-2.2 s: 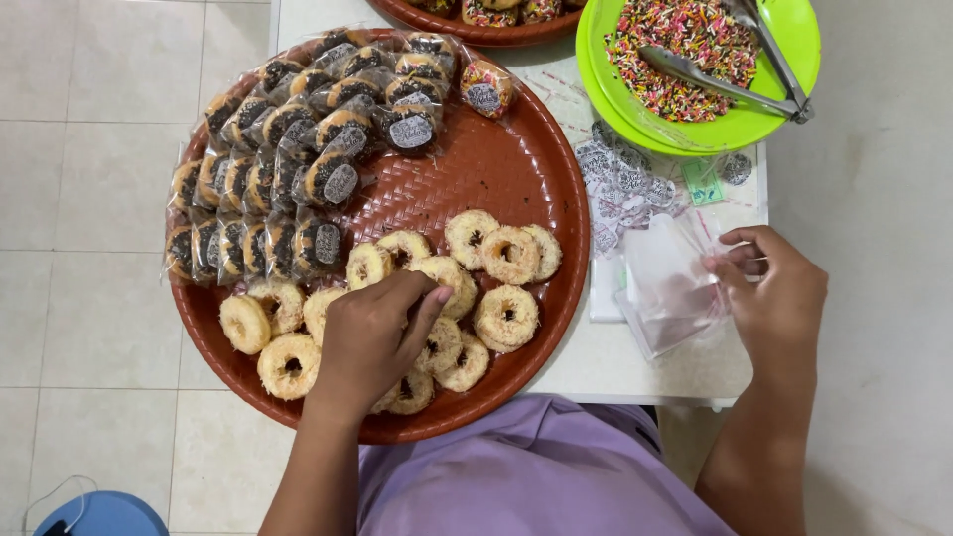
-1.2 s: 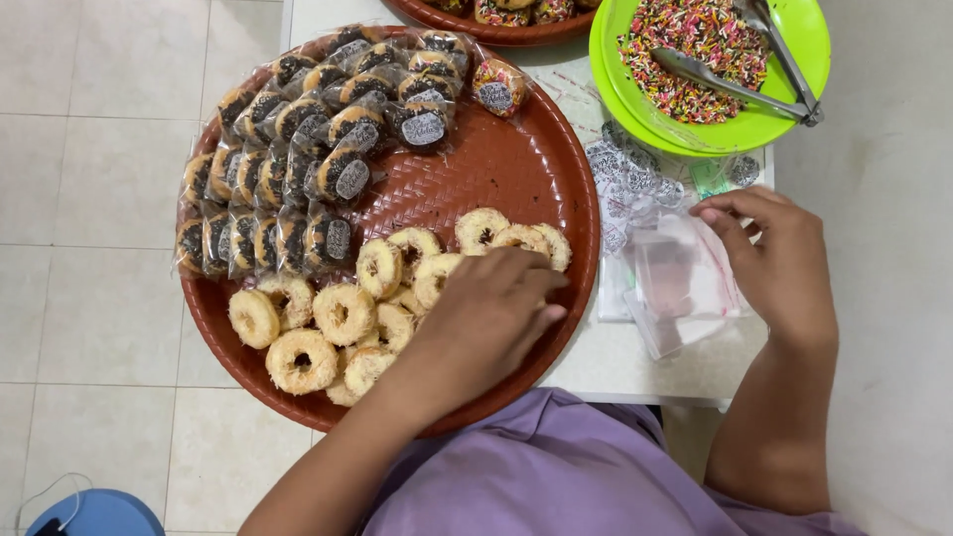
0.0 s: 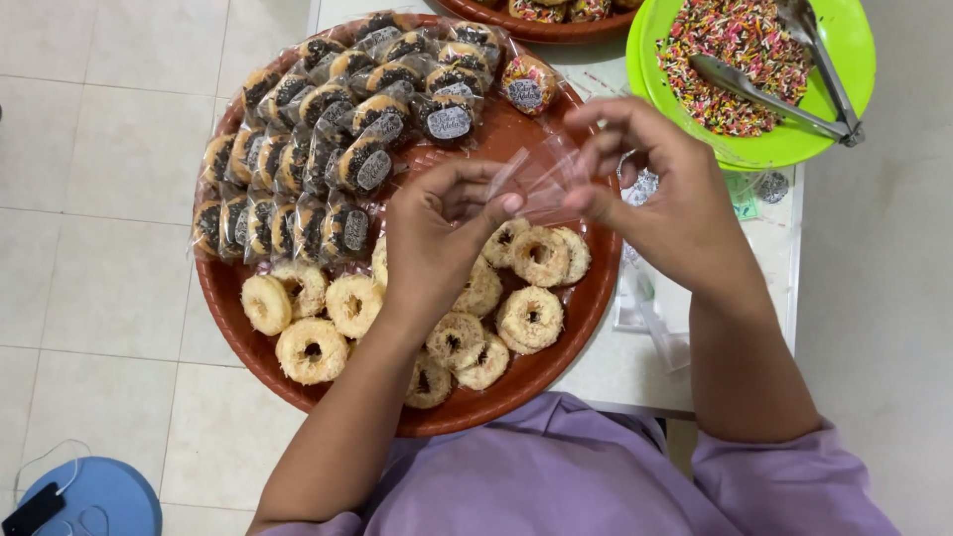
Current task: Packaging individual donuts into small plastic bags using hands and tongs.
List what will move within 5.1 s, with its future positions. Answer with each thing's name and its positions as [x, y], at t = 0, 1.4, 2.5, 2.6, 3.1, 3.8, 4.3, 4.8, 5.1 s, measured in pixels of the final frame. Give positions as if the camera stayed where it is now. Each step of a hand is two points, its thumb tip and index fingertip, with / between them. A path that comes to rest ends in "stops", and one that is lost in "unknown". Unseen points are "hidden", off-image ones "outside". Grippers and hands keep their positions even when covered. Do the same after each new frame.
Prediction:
metal tongs: [801, 92] [801, 92] [792, 71] [792, 69] [813, 58] [873, 66] [895, 63] [693, 181] [650, 207]
small clear plastic bag: [539, 182] [577, 203] [567, 181] [566, 180] [563, 176] [559, 169] [559, 170] [548, 172] [550, 176]
left hand: [518, 205]/[505, 180] [546, 235]/[558, 183] [523, 204]/[523, 183] [524, 203]/[523, 182] [518, 203]/[521, 178] [515, 197]/[514, 177] [518, 199]/[516, 181] [503, 196]/[502, 161] [504, 200]/[512, 166]
right hand: [557, 198]/[570, 128] [604, 201]/[544, 209] [767, 120]/[829, 47] [775, 112]/[834, 50] [817, 120]/[827, 53] [841, 99]/[923, 39] [898, 102]/[929, 48] [691, 207]/[698, 165] [651, 228]/[655, 186]

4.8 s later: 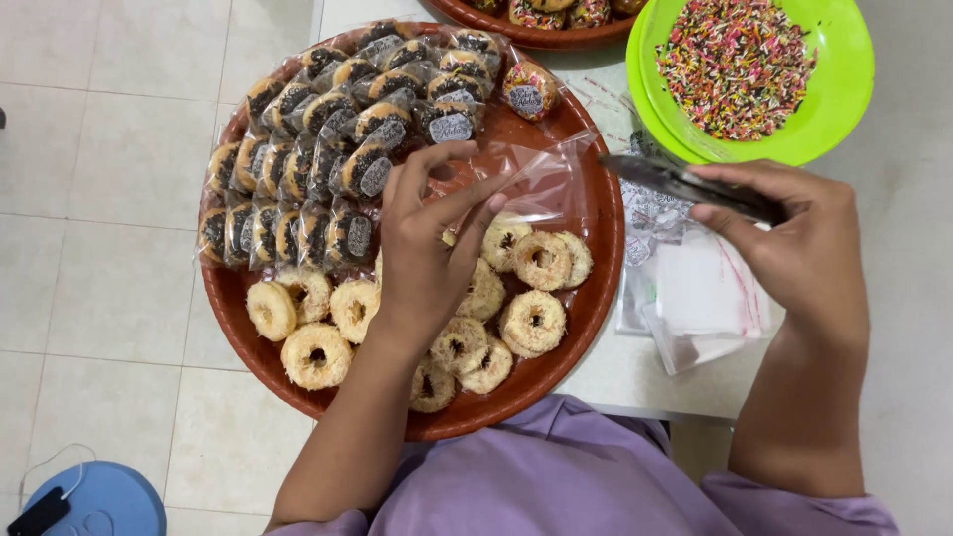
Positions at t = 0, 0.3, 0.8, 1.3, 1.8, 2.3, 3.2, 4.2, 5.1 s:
metal tongs: [692, 186] [651, 215] [615, 218] [597, 214] [598, 217] [592, 225] [594, 210] [620, 247] [610, 231]
small clear plastic bag: [548, 179] [550, 182] [555, 191] [557, 198] [563, 205] [558, 199] [561, 207] [478, 155] [482, 156]
pale coated ring donut: [542, 261] [542, 261] [542, 261] [542, 261] [542, 261] [542, 261] [542, 261] [542, 261] [527, 235]
left hand: [504, 203]/[503, 169] [505, 206]/[513, 173] [530, 219]/[533, 186] [533, 228]/[541, 177] [531, 230]/[538, 184] [536, 229]/[538, 192] [520, 222]/[518, 205] [463, 174]/[454, 161] [463, 174]/[452, 161]
right hand: [691, 212]/[697, 171] [651, 233]/[654, 192] [615, 234]/[617, 194] [598, 241]/[608, 189] [605, 228]/[601, 199] [593, 241]/[589, 207] [619, 220]/[612, 192] [647, 268]/[624, 214] [634, 257]/[623, 197]

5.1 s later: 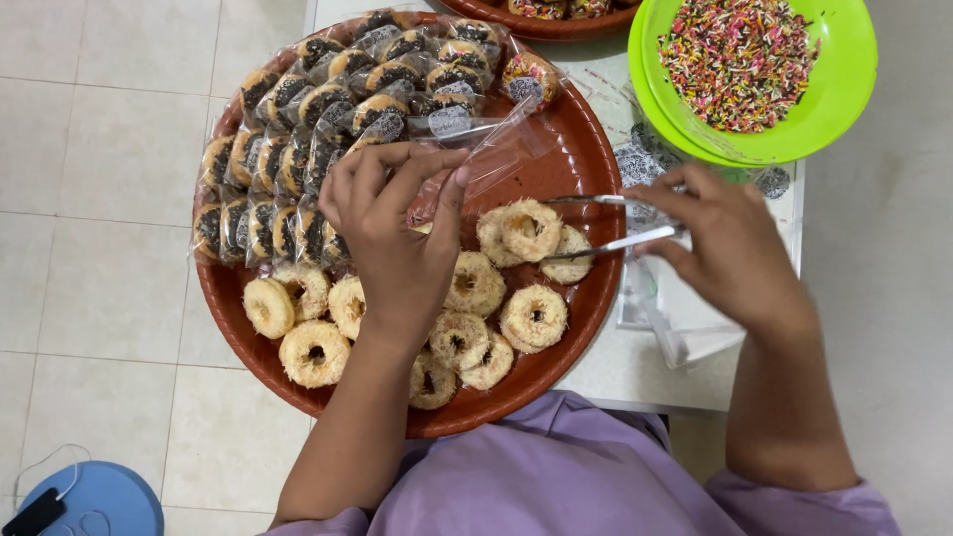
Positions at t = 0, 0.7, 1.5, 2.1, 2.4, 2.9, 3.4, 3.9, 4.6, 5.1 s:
metal tongs: [614, 225] [602, 196] [608, 238] [703, 202] [693, 208] [688, 213] [678, 218] [658, 223] [631, 218] [649, 213]
small clear plastic bag: [484, 149] [485, 149] [500, 160] [511, 169] [514, 172] [521, 175] [532, 181] [561, 204] [549, 207] [540, 202]
pale coated ring donut: [530, 229] [527, 235] [533, 230] [608, 187] [599, 196] [596, 201] [587, 205] [572, 213] [551, 210] [531, 208]
left hand: [465, 167]/[454, 154] [467, 169]/[458, 155] [479, 175]/[471, 158] [487, 187]/[484, 161] [496, 189]/[495, 168] [503, 193]/[511, 173] [522, 199]/[526, 185] [543, 231]/[554, 198] [540, 223]/[498, 141] [519, 211]/[493, 152]
right hand: [637, 252]/[625, 190] [644, 210]/[598, 157] [621, 263]/[618, 212] [718, 238]/[723, 169] [706, 246]/[708, 182] [697, 247]/[699, 187] [686, 249]/[694, 192] [668, 251]/[676, 197] [654, 241]/[658, 189] [675, 240]/[687, 177]

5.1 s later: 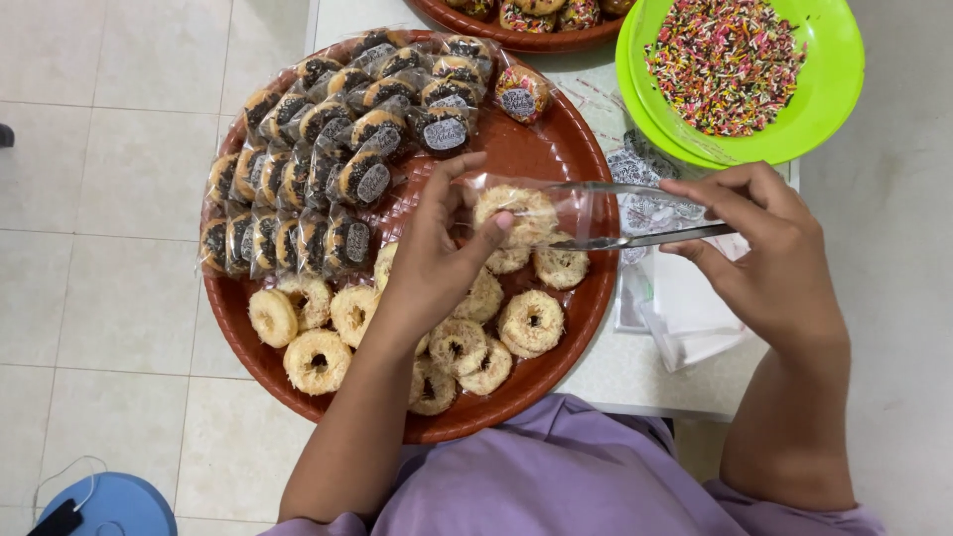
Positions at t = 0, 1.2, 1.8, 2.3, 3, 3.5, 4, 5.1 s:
metal tongs: [637, 216] [617, 133] [687, 115] [631, 154] [630, 155] [614, 154] [611, 60] [553, 62]
small clear plastic bag: [529, 208] [537, 211] [533, 208] [525, 212] [529, 225] [522, 233] [538, 119] [515, 108]
pale coated ring donut: [515, 214] [522, 219] [520, 214] [523, 215] [526, 228] [522, 233] [538, 120] [513, 111]
left hand: [508, 217]/[483, 161] [518, 234]/[516, 202] [511, 223]/[513, 189] [531, 229]/[525, 196] [530, 229]/[530, 214] [527, 234]/[527, 219] [493, 211]/[479, 176] [501, 222]/[494, 194]
right hand: [664, 242]/[673, 180] [639, 200]/[613, 161] [709, 155]/[637, 140] [549, 205]/[566, 164] [564, 197]/[562, 187] [533, 229]/[551, 183] [551, 111]/[578, 83] [525, 103]/[559, 68]

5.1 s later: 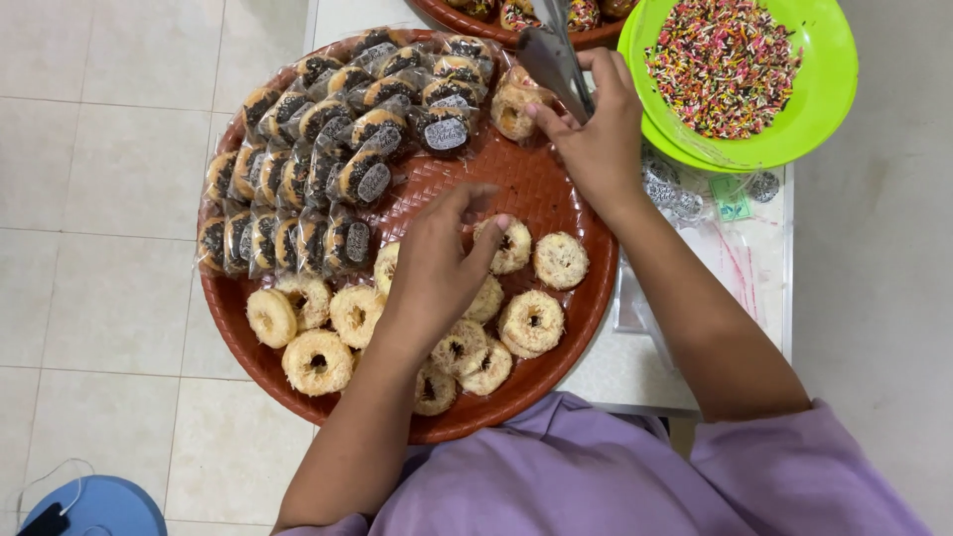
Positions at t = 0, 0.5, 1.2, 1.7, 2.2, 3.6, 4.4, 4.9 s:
metal tongs: [557, 63] [750, 172] [691, 215] [798, 208] [710, 193] [576, 244] [656, 204] [608, 229]
small clear plastic bag: hidden [702, 289] [693, 287] [657, 229] [568, 204] [531, 227] [534, 200] [536, 214]
left hand: [505, 222]/[498, 193] [502, 218]/[496, 189] [495, 215]/[484, 187] [564, 262]/[548, 198] [535, 236]/[524, 234] [523, 233]/[518, 193] [511, 205]/[522, 181] [531, 220]/[531, 191]
right hand: [528, 103]/[563, 69] [694, 206]/[716, 218] [695, 262]/[693, 253] [679, 231]/[713, 230] [598, 216]/[627, 225] [539, 241]/[561, 246] [731, 216]/[626, 202] [628, 246]/[643, 220]

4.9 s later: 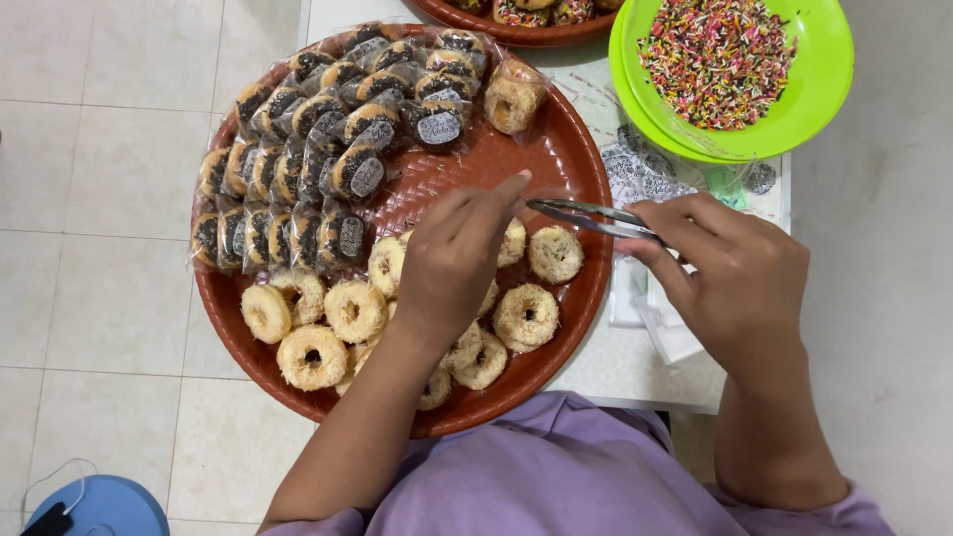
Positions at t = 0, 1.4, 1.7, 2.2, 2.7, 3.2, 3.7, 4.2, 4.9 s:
metal tongs: [599, 220] [559, 212] [573, 212] [629, 235] [622, 228] [619, 233] [613, 237] [600, 228] [669, 228]
small clear plastic bag: [524, 205] [510, 175] [529, 189] [566, 216] [563, 224] [574, 208] [575, 210] [549, 207] [495, 162]
left hand: [521, 213]/[521, 183] [555, 233]/[560, 223] [498, 187]/[457, 132] [514, 222]/[520, 159] [531, 238]/[541, 159] [532, 241]/[517, 193] [540, 245]/[538, 179] [538, 242]/[541, 200] [467, 180]/[467, 165]
right hand: [619, 238]/[633, 211] [573, 234]/[589, 192] [580, 235]/[606, 199] [628, 263]/[663, 223] [624, 256]/[655, 217] [621, 258]/[646, 224] [615, 262]/[642, 227] [601, 252]/[626, 219] [673, 269]/[681, 196]

